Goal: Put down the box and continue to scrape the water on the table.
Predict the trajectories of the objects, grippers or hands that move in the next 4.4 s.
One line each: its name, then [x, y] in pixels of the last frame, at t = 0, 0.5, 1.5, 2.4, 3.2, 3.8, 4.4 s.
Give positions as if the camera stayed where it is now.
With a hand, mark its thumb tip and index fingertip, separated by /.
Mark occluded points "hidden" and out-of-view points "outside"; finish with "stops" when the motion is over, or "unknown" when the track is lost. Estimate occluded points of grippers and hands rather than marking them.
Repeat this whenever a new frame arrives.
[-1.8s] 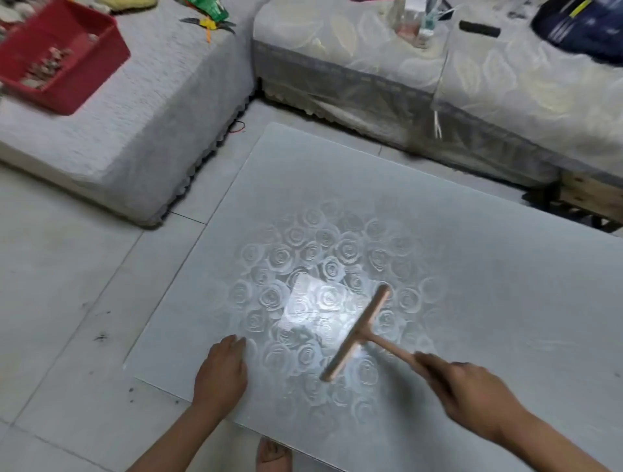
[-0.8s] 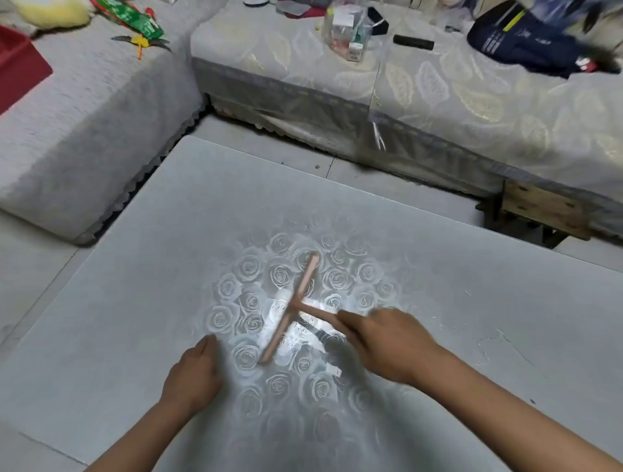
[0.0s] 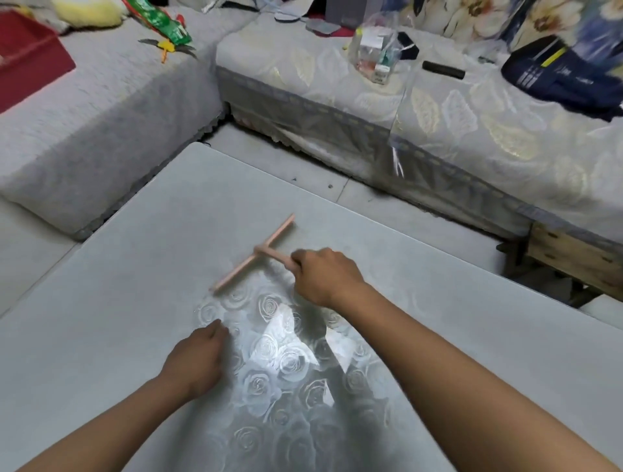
pink squeegee: [268, 251] [370, 287] [281, 240] [369, 316] [431, 386] [496, 395] [578, 390]
left hand: [215, 352]/[225, 321] [232, 338]/[236, 314] [233, 323]/[243, 314] [233, 259]/[251, 241] [291, 317]/[298, 285] [357, 357]/[355, 326] [421, 402]/[415, 368]
right hand: [297, 266]/[298, 264] [400, 294]/[405, 301] [308, 256]/[312, 257] [388, 355]/[394, 352] [462, 459]/[463, 440] outside/[523, 447] [614, 452]/[593, 418]

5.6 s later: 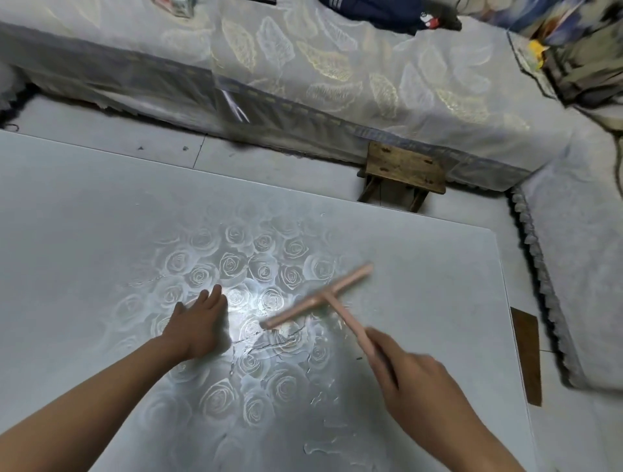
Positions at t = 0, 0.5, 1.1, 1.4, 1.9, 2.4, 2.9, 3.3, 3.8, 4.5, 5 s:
pink squeegee: [333, 301] [283, 326] [151, 317] [233, 356] [199, 354] [417, 327] [439, 343] [487, 350] [543, 306] [491, 297] [429, 337]
left hand: [226, 323]/[224, 299] [114, 361]/[124, 310] [73, 385]/[82, 350] [83, 385]/[88, 363] [118, 398]/[129, 375] [231, 425]/[228, 405] [276, 459]/[257, 435] [306, 445]/[280, 406] [398, 402]/[377, 358] [431, 431]/[396, 397] [415, 453]/[387, 429]
right hand: [369, 347]/[361, 317] [324, 375]/[316, 352] [194, 352]/[197, 334] [261, 384]/[267, 364] [241, 389]/[239, 366] [482, 348]/[490, 344] [509, 357]/[520, 355] [562, 371]/[580, 372] [610, 309]/[612, 304] [544, 278]/[517, 273] [475, 323]/[448, 315]

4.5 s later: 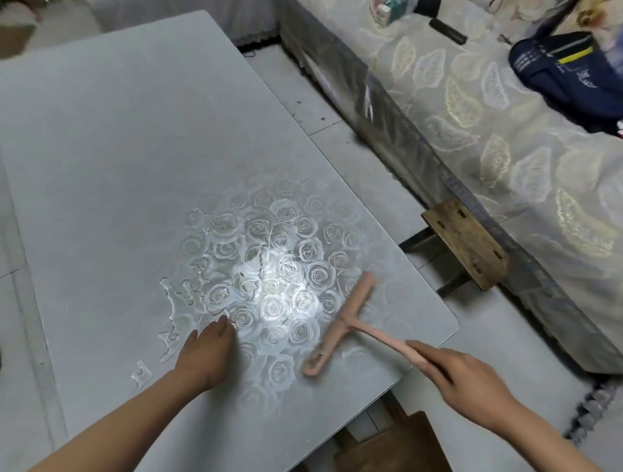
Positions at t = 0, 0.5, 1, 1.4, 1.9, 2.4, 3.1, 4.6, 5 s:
pink squeegee: [358, 325] [282, 297] [315, 287] [278, 252] [236, 242] [235, 235] [208, 209] [245, 262] [182, 298]
left hand: [219, 350]/[230, 317] [194, 344]/[204, 324] [171, 312]/[181, 289] [144, 301]/[144, 289] [129, 318]/[133, 285] [135, 316]/[135, 286] [101, 282]/[113, 283] [75, 310]/[76, 281] [93, 368]/[88, 340]
right hand: [417, 355]/[402, 334] [324, 326]/[316, 306] [364, 311]/[351, 292] [327, 267]/[317, 255] [281, 240]/[270, 234] [284, 219]/[264, 216] [250, 182]/[233, 181] [286, 240]/[271, 235] [236, 297]/[220, 283]

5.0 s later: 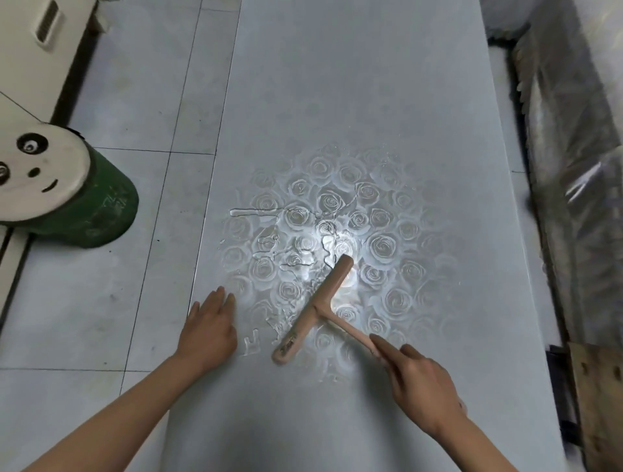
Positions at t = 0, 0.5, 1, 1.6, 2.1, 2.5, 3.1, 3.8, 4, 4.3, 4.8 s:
pink squeegee: [329, 314] [341, 335] [317, 381] [298, 381] [299, 384] [306, 335] [333, 331] [374, 303] [466, 315] [427, 290] [491, 272]
left hand: [228, 320]/[231, 287] [219, 345]/[213, 312] [194, 364]/[190, 326] [183, 390]/[172, 348] [180, 385]/[182, 347] [201, 386]/[201, 342] [249, 380]/[245, 337] [290, 355]/[285, 313] [311, 346]/[305, 305] [332, 330]/[337, 293] [333, 310]/[338, 293]
right hand: [383, 354]/[371, 325] [373, 395]/[373, 364] [333, 460]/[357, 437] [311, 454]/[322, 409] [310, 460]/[319, 422] [331, 400]/[333, 371] [362, 379]/[357, 347] [408, 338]/[398, 311] [522, 357]/[503, 333] [475, 324]/[458, 303] [557, 290]/[542, 290]

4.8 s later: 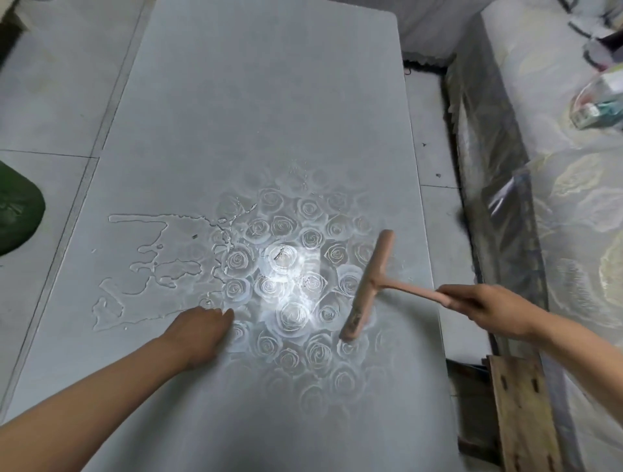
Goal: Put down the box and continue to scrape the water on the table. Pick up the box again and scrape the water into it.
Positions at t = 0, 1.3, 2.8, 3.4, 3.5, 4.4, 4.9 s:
pink squeegee: [385, 282] [262, 231] outside outside outside outside outside
left hand: [214, 329]/[228, 309] [124, 357]/[152, 343] outside outside outside outside outside
right hand: [443, 299]/[431, 300] [323, 210]/[302, 213] outside outside outside outside outside

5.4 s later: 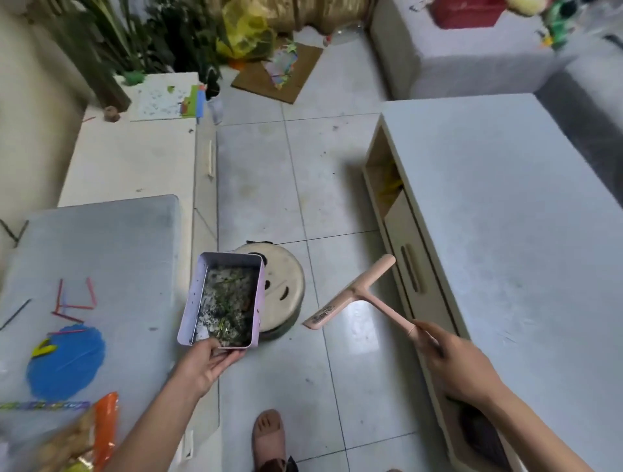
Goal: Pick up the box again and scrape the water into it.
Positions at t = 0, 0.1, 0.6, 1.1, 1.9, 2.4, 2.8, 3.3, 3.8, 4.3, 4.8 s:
pink squeegee: [367, 295] [398, 307] [581, 356] [604, 326] [604, 324] [574, 323] [549, 329] [530, 328] [524, 325] [535, 328] [503, 318]
purple rectangular tin box: [224, 300] [254, 309] [406, 335] [444, 331] [446, 353] [438, 338] [438, 327] stops
left hand: [222, 350]/[230, 343] [252, 360]/[261, 354] [413, 385]/[418, 379] [463, 374]/[457, 365] [462, 390]/[465, 382] [452, 373]/[454, 365] [453, 362]/[455, 355] [453, 358]/[442, 350] [455, 356]/[446, 351] [456, 361]/[450, 358] [457, 362]/[447, 359]
right hand: [415, 330]/[409, 318] [452, 345]/[443, 330] outside outside outside outside/[621, 322] [602, 326]/[590, 324] [581, 325]/[566, 321] [580, 327]/[567, 322] [596, 326]/[587, 323] [551, 313]/[539, 309]

